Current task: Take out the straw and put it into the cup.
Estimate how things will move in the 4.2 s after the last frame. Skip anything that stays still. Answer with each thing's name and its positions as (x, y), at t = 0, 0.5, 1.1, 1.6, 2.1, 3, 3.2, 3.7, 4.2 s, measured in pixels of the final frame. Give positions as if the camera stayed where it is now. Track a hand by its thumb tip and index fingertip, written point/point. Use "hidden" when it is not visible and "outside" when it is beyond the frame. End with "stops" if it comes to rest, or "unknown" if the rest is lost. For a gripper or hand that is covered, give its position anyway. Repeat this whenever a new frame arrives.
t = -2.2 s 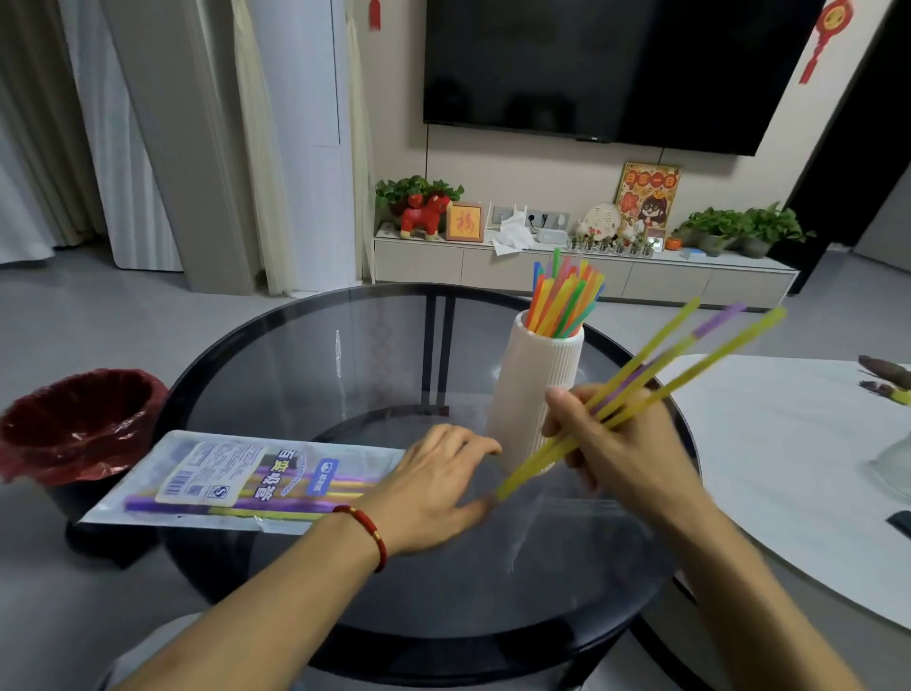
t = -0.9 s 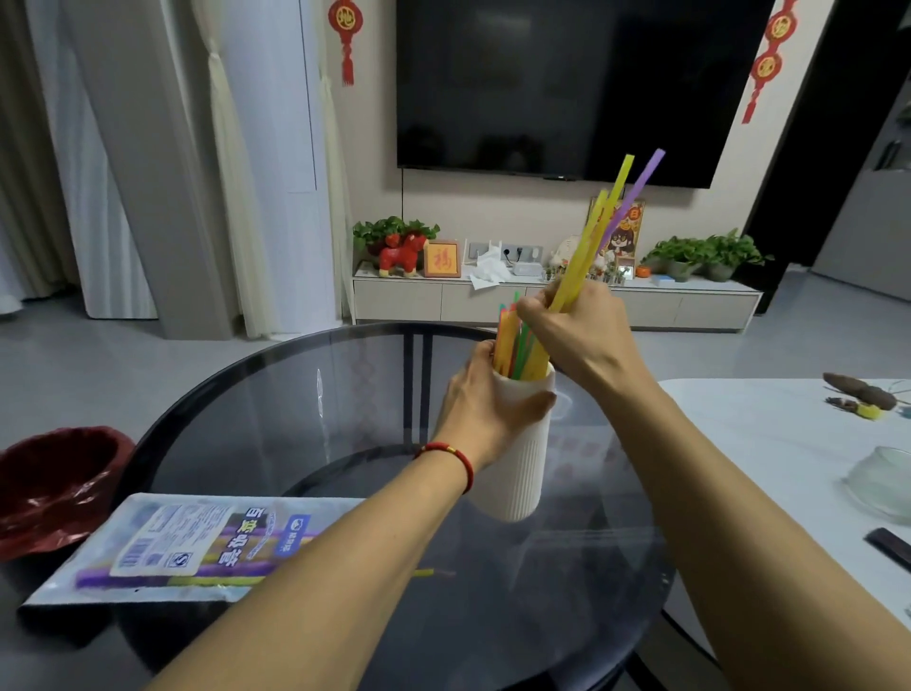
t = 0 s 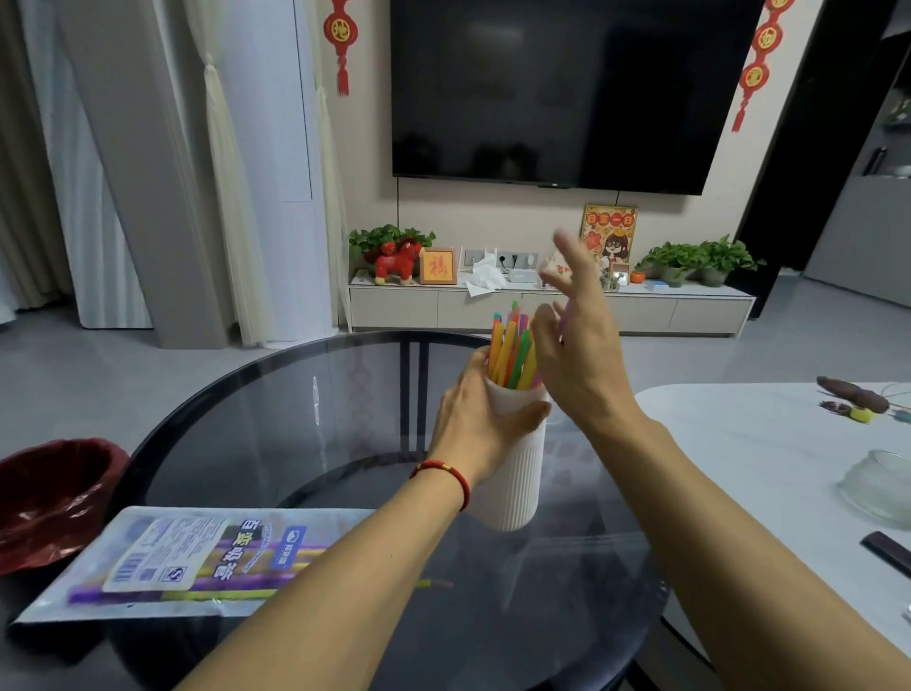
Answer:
clear plastic straw wrapper: (199, 563) (199, 563) (199, 577) (232, 495) (224, 545) (216, 556) stops
bunch of pink, yellow and purple straws: hidden hidden (242, 579) (276, 538) (349, 531) (564, 476) (584, 463) (539, 449) (522, 466)
left hand: (550, 388)/(500, 349) (540, 421)/(490, 375) (345, 597)/(388, 487) (345, 560)/(419, 469) (340, 570)/(400, 466) (488, 508)/(480, 515) (514, 546)/(516, 478) (437, 530)/(451, 478) (464, 563)/(478, 518)
right hand: (546, 308)/(551, 237) (510, 319)/(504, 277) (409, 559)/(414, 523) (397, 534)/(386, 552) (461, 508)/(460, 507) (535, 483)/(520, 461) (508, 458)/(504, 494) (505, 462)/(515, 495) (490, 479)/(509, 506)

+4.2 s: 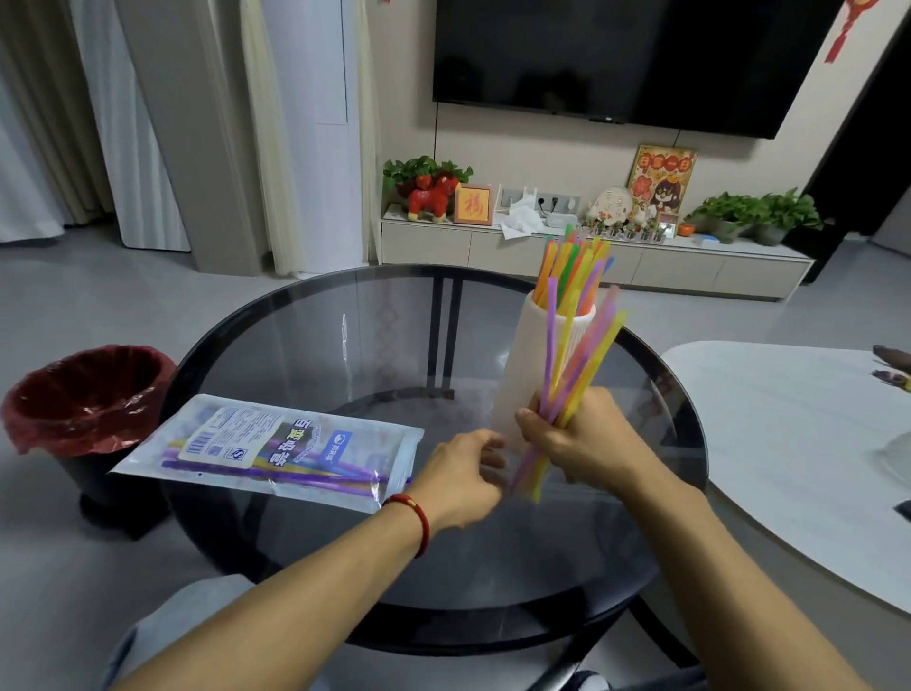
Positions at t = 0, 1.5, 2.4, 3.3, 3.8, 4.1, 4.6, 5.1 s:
clear plastic straw wrapper: (278, 452) (278, 452) (278, 452) (277, 443) (307, 350) (304, 357) (304, 433) (303, 429)
bunch of pink, yellow and purple straws: (561, 396) (628, 237) (584, 298) hidden hidden hidden hidden hidden
bunch of purple, blue and yellow straws: (273, 473) (273, 473) (273, 473) (307, 459) (342, 411) (357, 409) (588, 434) (608, 405)
left hand: (494, 483)/(509, 445) (597, 352)/(559, 299) (598, 353)/(565, 310) (361, 500)/(402, 413) (379, 441)/(481, 365) (371, 442)/(464, 358) (367, 489)/(413, 379) (538, 445)/(512, 479)
right hand: (528, 406)/(544, 433) (574, 235)/(610, 224) (585, 243)/(577, 214) (454, 452)/(450, 464) (445, 451)/(419, 456) (465, 444)/(454, 448) (641, 403)/(623, 403) (656, 361)/(619, 364)

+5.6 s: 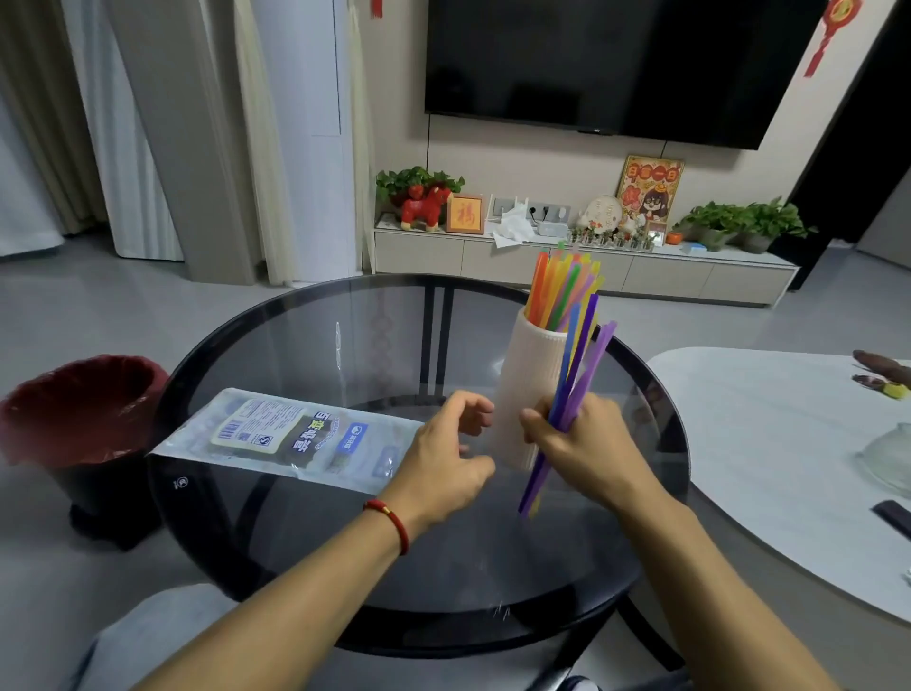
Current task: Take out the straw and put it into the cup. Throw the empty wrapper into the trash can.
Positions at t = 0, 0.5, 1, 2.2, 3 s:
clear plastic straw wrapper: (299, 442) (299, 442) (299, 442) (299, 442) (161, 415)
bunch of purple, blue and yellow straws: (567, 406) (855, 288) (635, 227) (577, 304) hidden
left hand: (482, 465)/(495, 416) (582, 367)/(552, 272) (586, 340)/(559, 307) (580, 375)/(533, 319) (157, 445)/(143, 483)
right hand: (527, 413)/(540, 439) (744, 270)/(719, 301) (585, 250)/(590, 281) (558, 267)/(555, 223) (226, 404)/(239, 423)

